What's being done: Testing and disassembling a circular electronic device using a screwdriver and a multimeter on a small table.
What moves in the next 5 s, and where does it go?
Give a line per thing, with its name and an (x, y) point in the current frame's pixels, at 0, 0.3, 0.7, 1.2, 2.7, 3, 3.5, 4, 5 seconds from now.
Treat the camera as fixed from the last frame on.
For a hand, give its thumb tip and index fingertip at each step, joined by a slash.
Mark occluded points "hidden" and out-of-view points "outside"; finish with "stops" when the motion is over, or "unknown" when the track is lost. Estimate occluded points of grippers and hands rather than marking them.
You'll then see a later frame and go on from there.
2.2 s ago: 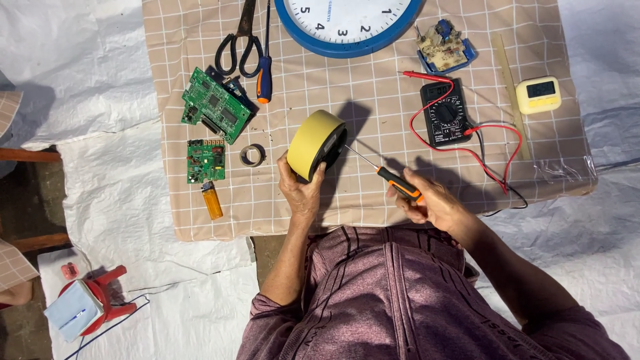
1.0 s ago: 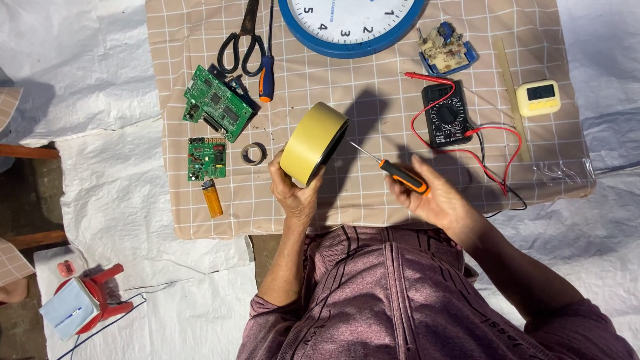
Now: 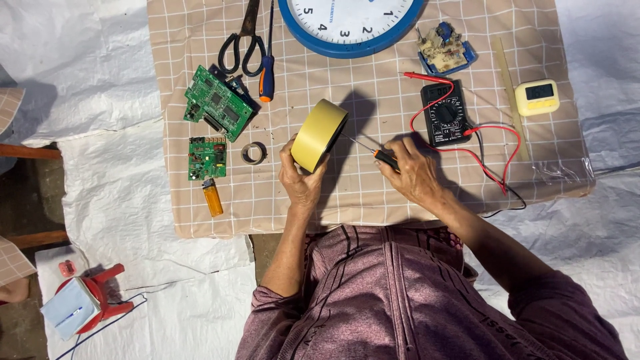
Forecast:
black and orange screwdriver: (382, 157) (380, 157) (378, 158) (379, 158) (386, 163) (389, 161) (389, 164) stops
left hand: (331, 154)/(299, 141) (326, 154)/(294, 142) (322, 153)/(290, 143) (321, 157)/(286, 146) (325, 161)/(290, 150) stops
right hand: (381, 160)/(387, 147) (386, 166)/(387, 157) (402, 170)/(405, 183) (404, 174)/(406, 174) (417, 171)/(411, 189) (407, 184)/(420, 168) (413, 179)/(409, 177) (414, 177)/(409, 171) (415, 175)/(410, 166)

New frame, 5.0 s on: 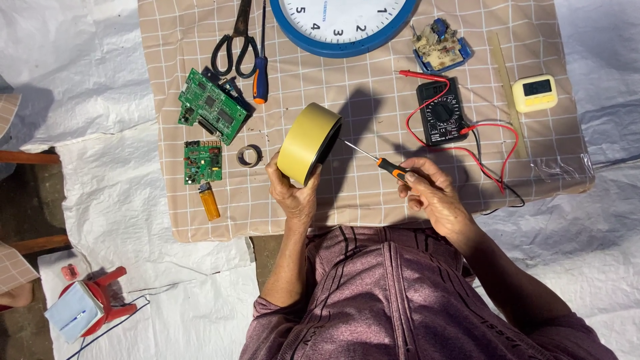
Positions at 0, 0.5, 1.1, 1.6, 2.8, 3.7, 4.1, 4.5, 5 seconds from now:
round yellow clock with black back: (309, 144) (302, 143) (317, 153) (351, 169) (358, 160) (336, 152) (333, 149) stops
black and orange screwdriver: (388, 166) (395, 166) (400, 156) hidden hidden (587, 229) (497, 243) (440, 267) (408, 233)
left hand: (323, 164)/(286, 154) (316, 162)/(278, 151) (296, 168)/(289, 162) (323, 178)/(318, 171) (330, 174)/(327, 165) (311, 183)/(314, 159) (308, 177)/(314, 155) (312, 178)/(315, 155) (316, 171)/(311, 148)
right hand: (409, 174)/(404, 165) (419, 175)/(414, 164) (418, 171)/(415, 158) (412, 166)/(410, 154) (451, 172)/(437, 168) outside/(631, 247) (530, 282)/(550, 289) (434, 337)/(466, 307) (402, 275)/(426, 252)

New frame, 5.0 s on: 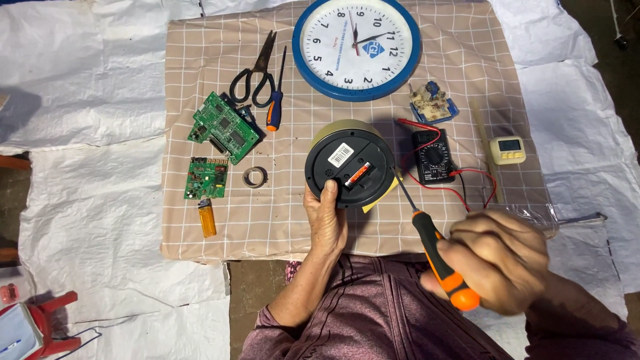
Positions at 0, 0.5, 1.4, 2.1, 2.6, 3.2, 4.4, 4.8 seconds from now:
round yellow clock with black back: (350, 165) (339, 155) (341, 154) (344, 154) (343, 153) (350, 153) (364, 165) (365, 162)
black and orange screwdriver: (427, 230) (399, 182) (400, 167) (400, 164) (404, 164) (403, 159) hidden hidden
left hand: (334, 184)/(327, 166) (329, 168)/(322, 166) (337, 166)/(323, 161) (342, 166)/(326, 159) (341, 165)/(325, 159) (340, 158)/(328, 157) (352, 159)/(346, 148) (389, 175)/(397, 168)
right hand: (420, 269)/(444, 245) (402, 196)/(409, 179) (402, 175)/(416, 171) (418, 178)/(408, 166) (420, 172)/(413, 153) (418, 164)/(406, 153) (398, 168)/(394, 161) (397, 170)/(392, 163)

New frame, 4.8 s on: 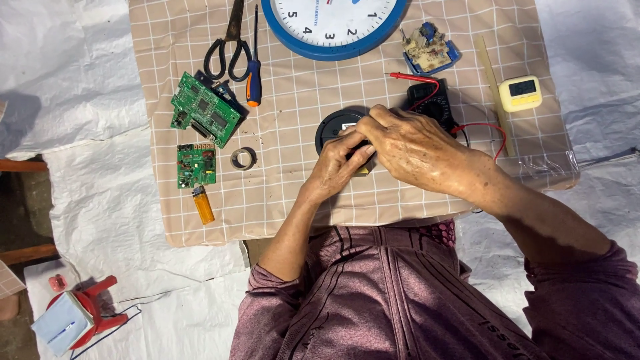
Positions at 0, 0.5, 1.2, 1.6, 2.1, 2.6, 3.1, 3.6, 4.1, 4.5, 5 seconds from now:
black and orange screwdriver: hidden (381, 135) (380, 138) (375, 139) (377, 138) (376, 137) (374, 137) (373, 136) (376, 142) (373, 151) (373, 150)
left hand: (373, 150)/(382, 139) (382, 152)/(379, 140) (381, 155)/(376, 142) (382, 153)/(383, 143) (384, 152)/(377, 137) (380, 154)/(376, 141) (377, 151)/(376, 142) (375, 152)/(377, 137) (378, 155)/(376, 140) (380, 160)/(382, 142) (380, 163)/(383, 142)
right hand: (382, 142)/(376, 135) (379, 140)/(392, 131) (377, 143)/(387, 132) (378, 141)/(381, 135) (378, 143)/(387, 135) (379, 145)/(375, 137) (379, 142)/(373, 139) (368, 144)/(368, 127) (370, 147)/(371, 134) (380, 152)/(381, 144) (406, 150)/(376, 136)

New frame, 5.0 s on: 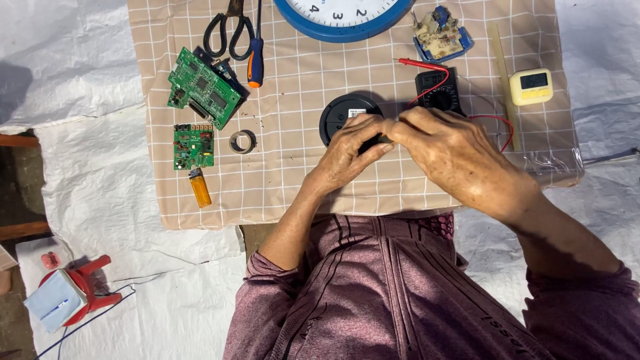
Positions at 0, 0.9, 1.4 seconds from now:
left hand: (390, 152)/(393, 130) (376, 169)/(360, 107) (377, 168)/(360, 108)
right hand: (418, 139)/(388, 123) (417, 133)/(390, 119) (405, 135)/(380, 118)

